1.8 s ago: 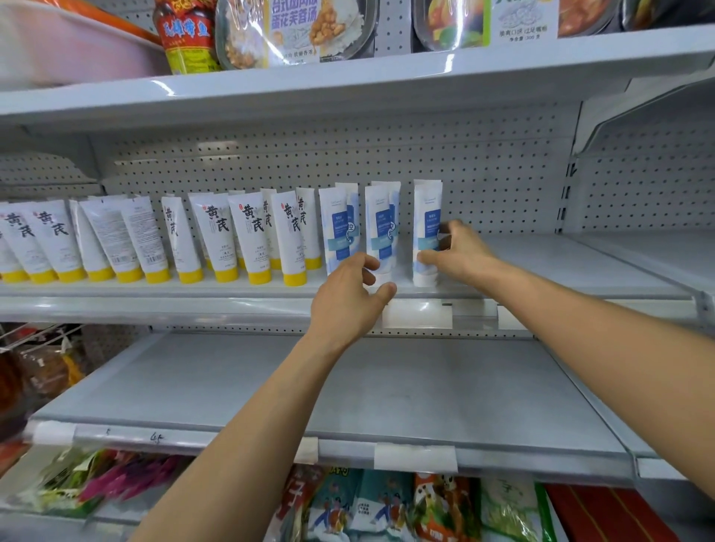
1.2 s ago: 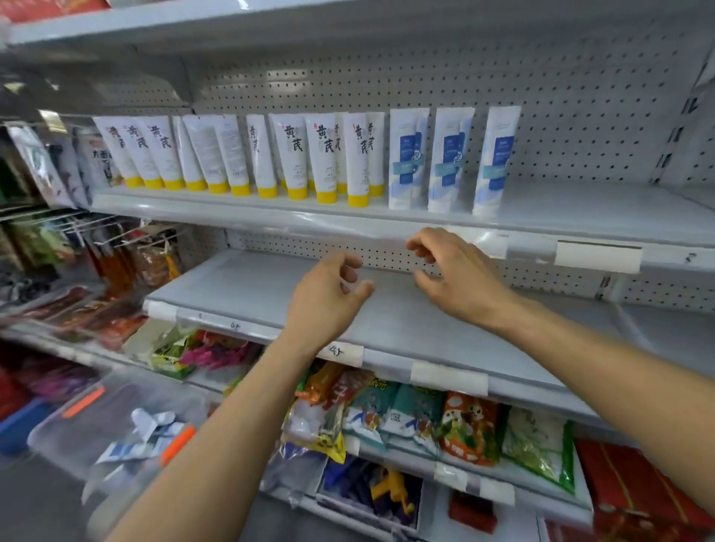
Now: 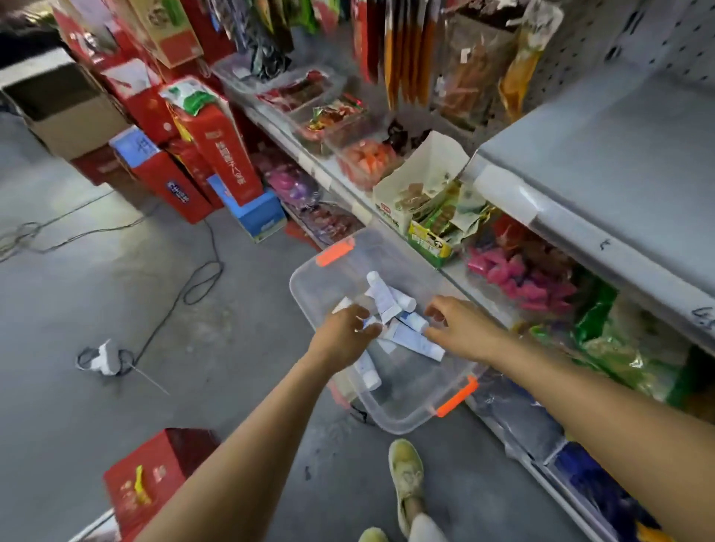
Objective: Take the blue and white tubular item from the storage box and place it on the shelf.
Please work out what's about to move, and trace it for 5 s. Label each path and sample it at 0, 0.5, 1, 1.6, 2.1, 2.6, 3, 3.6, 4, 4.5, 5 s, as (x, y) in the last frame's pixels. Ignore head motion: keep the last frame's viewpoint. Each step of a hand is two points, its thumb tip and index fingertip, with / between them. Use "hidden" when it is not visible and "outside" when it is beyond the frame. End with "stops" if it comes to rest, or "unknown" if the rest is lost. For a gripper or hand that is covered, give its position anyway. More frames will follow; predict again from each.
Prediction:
blue and white tube: (383, 296) (378, 283) (379, 285) (395, 333) outside hidden hidden hidden hidden hidden hidden
blue and white tube: (351, 311) (354, 308) (359, 302) (365, 313) (553, 446) hidden hidden hidden hidden hidden hidden
left hand: (379, 323)/(369, 316) (369, 309)/(358, 319) (373, 305)/(368, 311) (390, 329)/(382, 315) (627, 506)/(599, 448) unknown
right hand: (425, 327)/(428, 314) (396, 315)/(375, 293) (391, 302)/(373, 294) (398, 307)/(397, 310) outside/(593, 509) unknown

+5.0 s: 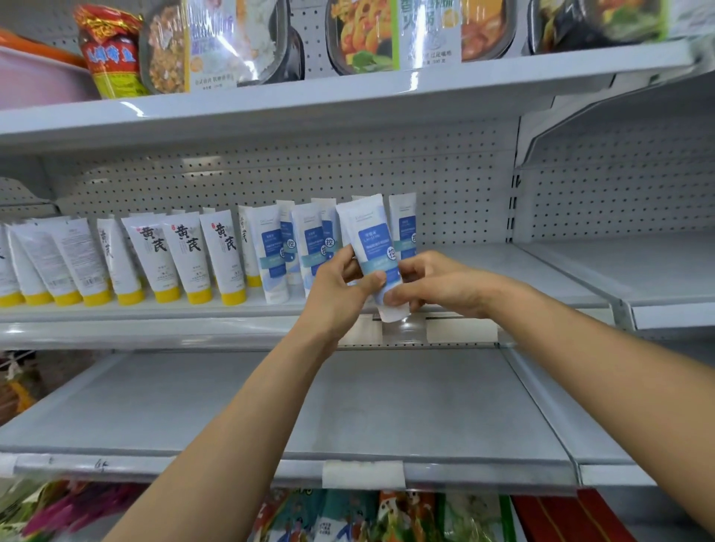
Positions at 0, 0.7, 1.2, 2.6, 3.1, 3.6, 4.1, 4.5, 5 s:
blue and white tube: (375, 257) (406, 247) (405, 241) stops
left hand: (382, 274)/(382, 250) (368, 292)/(349, 256) (363, 296)/(348, 265) outside outside outside outside outside outside
right hand: (387, 300)/(375, 287) (392, 284)/(399, 260) (403, 283)/(420, 257) outside outside outside outside outside outside

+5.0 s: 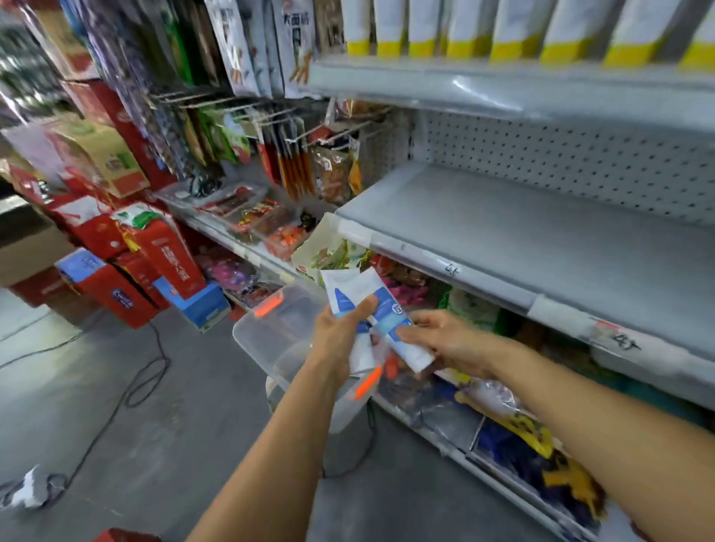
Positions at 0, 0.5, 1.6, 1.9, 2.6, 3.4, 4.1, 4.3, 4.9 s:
blue and white tube: (387, 318) outside hidden hidden hidden hidden hidden hidden hidden
blue and white tube: (349, 318) outside hidden hidden hidden hidden hidden hidden hidden
left hand: (379, 304)/(373, 304) outside unknown
right hand: (394, 335)/(388, 332) outside unknown

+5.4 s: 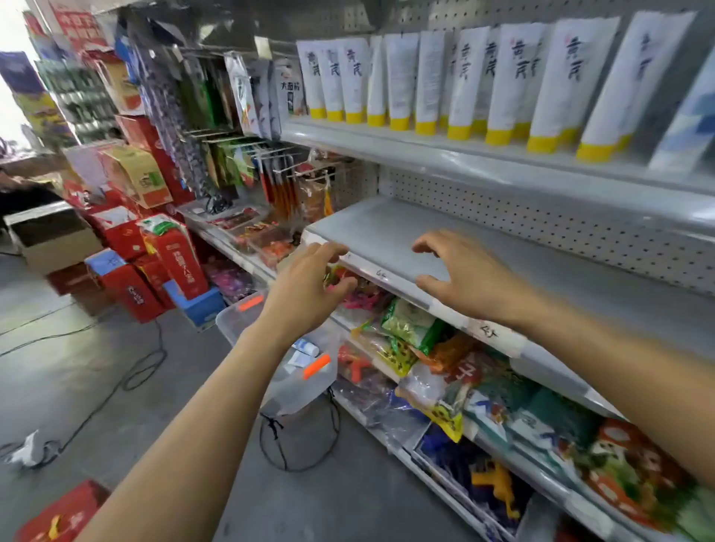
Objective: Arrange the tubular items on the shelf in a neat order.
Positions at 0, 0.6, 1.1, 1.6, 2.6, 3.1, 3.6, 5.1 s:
blue and white tube: (306, 348) (306, 348) (299, 341) (302, 350) (288, 328) (336, 319) (536, 353) outside
blue and white tube: (299, 361) (299, 361) (299, 361) (301, 364) (263, 328) (305, 311) (491, 335) outside
left hand: (354, 280)/(346, 251) (261, 306)/(259, 302) (287, 346)/(286, 347) (292, 360)/(298, 368) (277, 317)/(274, 321) (324, 310)/(322, 305) (529, 343)/(519, 327) outside
right hand: (414, 276)/(412, 245) (287, 309)/(293, 300) (305, 341)/(308, 337) (306, 354)/(311, 350) (288, 338)/(298, 333) (326, 329)/(326, 327) (545, 392)/(530, 373) outside

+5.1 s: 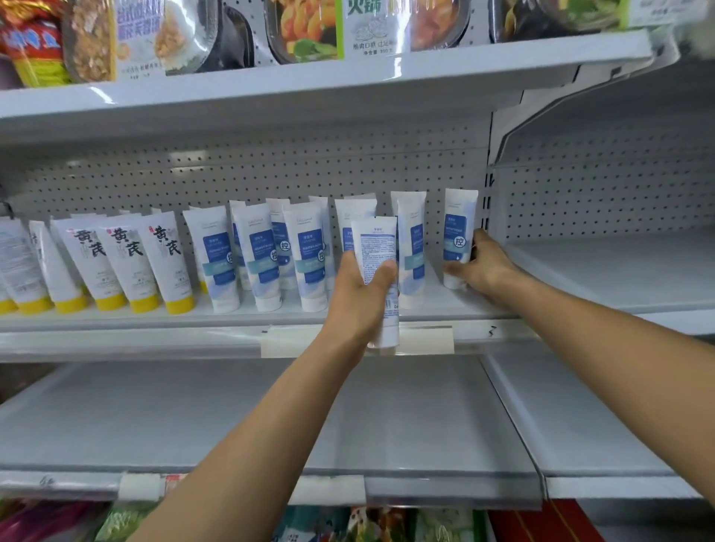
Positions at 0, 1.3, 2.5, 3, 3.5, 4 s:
blue and white tube: hidden hidden (396, 215) (410, 206) (419, 220) (421, 220)
blue and white tube: (458, 238) hidden (450, 224) (453, 213) stops
blue and white tube: (378, 279) (471, 233) (469, 250) stops
left hand: (389, 256)/(380, 241) (431, 261)/(404, 239) (382, 153)/(396, 146) (406, 207)/(420, 191) (422, 210)/(420, 204) (422, 210)/(420, 206)
right hand: (444, 266)/(457, 245) (455, 280)/(462, 254) (498, 162)/(494, 177) (438, 194)/(461, 198) (450, 213)/(450, 210) (448, 212)/(448, 206)

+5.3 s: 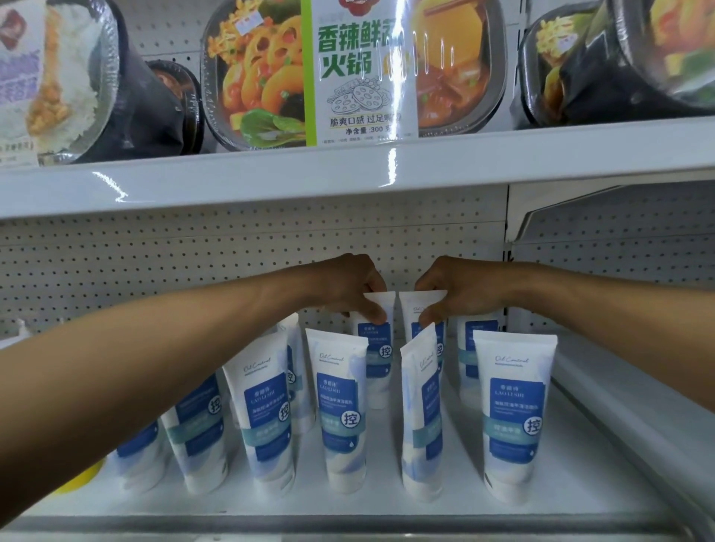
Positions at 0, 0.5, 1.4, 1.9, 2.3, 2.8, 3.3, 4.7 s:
blue and white tube: (374, 346) (379, 350) (364, 320) (367, 321) (371, 318) stops
blue and white tube: (423, 324) (425, 323) (407, 342) stops
blue and white tube: (293, 369) (293, 369) (304, 356) (315, 346) (319, 346) (316, 347) (319, 339) (312, 331)
blue and white tube: (240, 361) (240, 361) (240, 361) (240, 361) (240, 361) (240, 361) (265, 359) (274, 350)
blue and white tube: (181, 351) (181, 351) (181, 351) (181, 351) (181, 351) (181, 351) (181, 351) (188, 364)
left hand: (388, 321)/(384, 314) (388, 324)/(385, 313) (316, 327)/(329, 312) (333, 322)/(338, 312) (336, 323)/(342, 313) (268, 296)/(287, 283) (260, 333)/(275, 321) (187, 354)/(204, 343)
right hand: (414, 324)/(420, 320) (412, 327)/(416, 314) (352, 324)/(357, 321) (352, 329)/(362, 325) (353, 329)/(357, 323) (318, 302)/(326, 290) (303, 328)/(315, 322) (255, 330)/(269, 323)

